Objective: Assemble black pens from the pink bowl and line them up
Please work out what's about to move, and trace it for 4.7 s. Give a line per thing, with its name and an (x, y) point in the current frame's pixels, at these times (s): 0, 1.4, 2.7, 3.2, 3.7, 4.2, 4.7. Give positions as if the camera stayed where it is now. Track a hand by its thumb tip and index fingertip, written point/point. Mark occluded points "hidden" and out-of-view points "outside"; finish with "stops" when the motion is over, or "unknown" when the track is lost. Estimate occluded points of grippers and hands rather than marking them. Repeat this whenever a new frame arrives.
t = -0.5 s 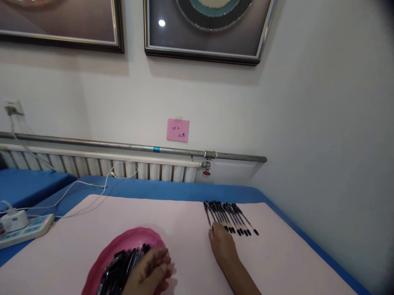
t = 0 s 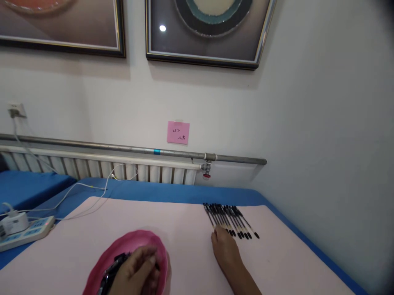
black ink refill: hidden (128, 251) (130, 245) stops
right hand: (215, 233)/(212, 237) (193, 263)/(190, 276) outside outside outside outside outside

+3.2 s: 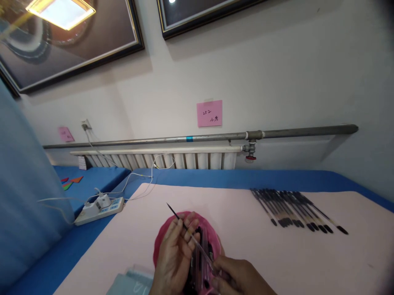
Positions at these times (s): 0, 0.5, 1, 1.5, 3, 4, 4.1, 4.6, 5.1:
clear pen barrel: (208, 259) (209, 261) (211, 262) (211, 263) (231, 246) (220, 262) (220, 262) (219, 259) (221, 258)
black ink refill: (183, 225) (183, 224) (184, 225) (184, 226) (223, 236) (210, 250) (210, 250) hidden hidden
black pen grip: hidden hidden hidden hidden hidden (190, 224) (191, 224) (200, 231) (208, 235)
left hand: (183, 220)/(184, 217) (186, 219)/(184, 217) (186, 219)/(186, 220) (185, 219)/(183, 219) (199, 234)/(205, 228) (191, 224)/(187, 220) (192, 225)/(188, 219) (198, 227)/(196, 221) (210, 233)/(207, 233)
right hand: (216, 280)/(220, 287) (218, 280)/(220, 286) (219, 282)/(223, 288) (219, 276)/(226, 286) (222, 245)/(225, 255) (220, 268)/(226, 279) (220, 268)/(227, 278) (218, 266)/(224, 277) (218, 263)/(224, 272)

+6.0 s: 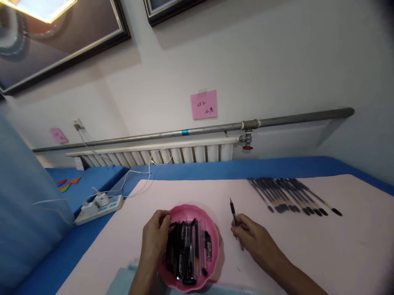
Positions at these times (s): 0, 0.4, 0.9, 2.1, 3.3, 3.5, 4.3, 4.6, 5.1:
clear pen barrel: (237, 227) (237, 227) (235, 227) (234, 228) (222, 233) (222, 234) (218, 246) (217, 249) (219, 243)
black pen grip: (233, 209) (232, 210) (230, 211) (227, 215) (208, 231) (207, 233) (203, 243) (202, 244) (204, 230)
silver pen tip: hidden hidden hidden hidden (195, 228) (195, 231) (195, 241) (194, 242) (197, 224)
left hand: (170, 215)/(172, 215) (160, 223)/(164, 223) (167, 223)/(173, 220) (171, 235)/(177, 236) (195, 225)/(191, 224) (196, 228)/(193, 227) (198, 233)/(194, 234) (197, 231)/(194, 232) (199, 219)/(199, 230)
right hand: (233, 227)/(236, 231) (233, 227)/(239, 233) (231, 228)/(237, 232) (230, 231)/(236, 237) (225, 236)/(215, 233) (227, 238)/(217, 236) (227, 253)/(221, 259) (224, 255)/(216, 260) (218, 245)/(212, 249)

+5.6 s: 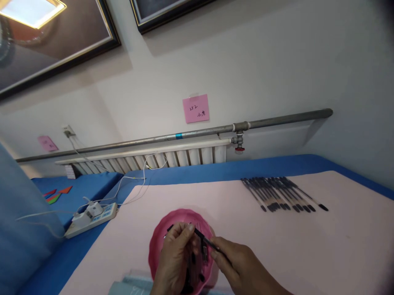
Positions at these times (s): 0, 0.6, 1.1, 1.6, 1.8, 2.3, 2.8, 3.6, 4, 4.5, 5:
clear pen barrel: (214, 247) (212, 244) (211, 250) (211, 251) (211, 250) (210, 254) (234, 222) (231, 224) (231, 225) (230, 224) (229, 221)
black pen grip: (199, 234) (200, 232) (199, 236) (198, 235) (198, 234) (197, 237) (225, 210) (221, 211) (221, 212) (220, 213) (219, 209)
silver pen tip: (192, 228) (193, 224) (194, 229) (193, 228) (193, 228) (192, 230) (220, 204) (216, 206) (216, 206) (215, 207) (214, 202)
left hand: (194, 223)/(193, 234) (193, 223)/(195, 221) (194, 223)/(195, 226) (193, 224)/(194, 227) (192, 223)/(195, 226) (193, 227)/(193, 228) (172, 222)/(172, 225) (166, 232)/(169, 231) (168, 233)/(171, 232) (171, 228)/(174, 223) (174, 221)/(176, 218)
right hand: (211, 250)/(207, 257) (210, 249)/(209, 262) (210, 252)/(211, 266) (208, 253)/(212, 267) (210, 252)/(213, 268) (208, 257)/(217, 270) (230, 221)/(234, 229) (228, 222)/(233, 233) (228, 223)/(232, 233) (228, 223)/(231, 232) (226, 222)/(225, 229)

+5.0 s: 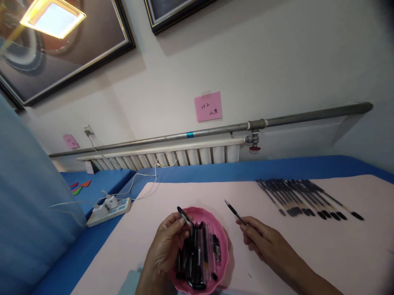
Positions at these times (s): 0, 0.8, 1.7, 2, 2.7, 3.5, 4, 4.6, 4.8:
clear pen barrel: (243, 223) (222, 241) (277, 220) (275, 212) (265, 199) stops
black pen grip: (233, 210) (209, 230) hidden hidden hidden hidden hidden hidden hidden
black and clear pen cap: (185, 216) (199, 220) (264, 204) (264, 197) (256, 187) stops
black ink refill: hidden hidden hidden hidden hidden (189, 228) (196, 224) (200, 227) (191, 221)
clear pen barrel: hidden hidden hidden hidden hidden hidden hidden (210, 242) (208, 233)
left hand: (187, 218)/(188, 216) (204, 223)/(202, 221) (222, 235)/(220, 231) (224, 238)/(221, 233) (176, 214)/(176, 214) (184, 241)/(190, 234) (196, 232)/(199, 236) (207, 239)/(205, 243) (207, 225)/(204, 234)
right hand: (240, 223)/(239, 230) (224, 246)/(221, 254) (285, 228)/(283, 231) (286, 223)/(280, 225) (259, 218)/(267, 229) (254, 224)/(263, 234) (255, 224)/(264, 235) (255, 225)/(264, 235) (247, 223)/(254, 234)

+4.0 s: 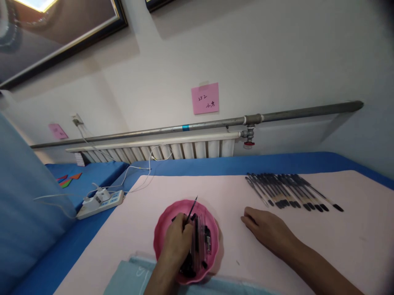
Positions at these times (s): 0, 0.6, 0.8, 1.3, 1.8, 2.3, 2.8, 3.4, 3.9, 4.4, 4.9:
black ink refill: (189, 216) (193, 219) (184, 213) (189, 210) (180, 212) (183, 213) (183, 212) (183, 212) (212, 206) (230, 216) (227, 217)
clear pen barrel: hidden (202, 232) (200, 225) (221, 231) (207, 244) (211, 250) (212, 252) (214, 252) (225, 229) (234, 224) (233, 226)
left hand: (189, 224)/(192, 227) (199, 230)/(197, 234) (200, 216)/(196, 225) (194, 210)/(200, 214) (183, 207)/(188, 205) (187, 209)/(191, 207) (187, 208)/(192, 208) (189, 208)/(193, 209) (177, 206)/(182, 204) (172, 225)/(178, 224) (185, 228)/(190, 227)
right hand: (246, 215)/(254, 225) (246, 216)/(254, 225) (239, 215)/(244, 225) (220, 239)/(212, 235) (213, 258)/(221, 266) (213, 258)/(220, 266) (215, 262)/(223, 267) (214, 258)/(222, 266) (218, 231)/(217, 238) (226, 222)/(229, 230) (224, 224)/(229, 234)

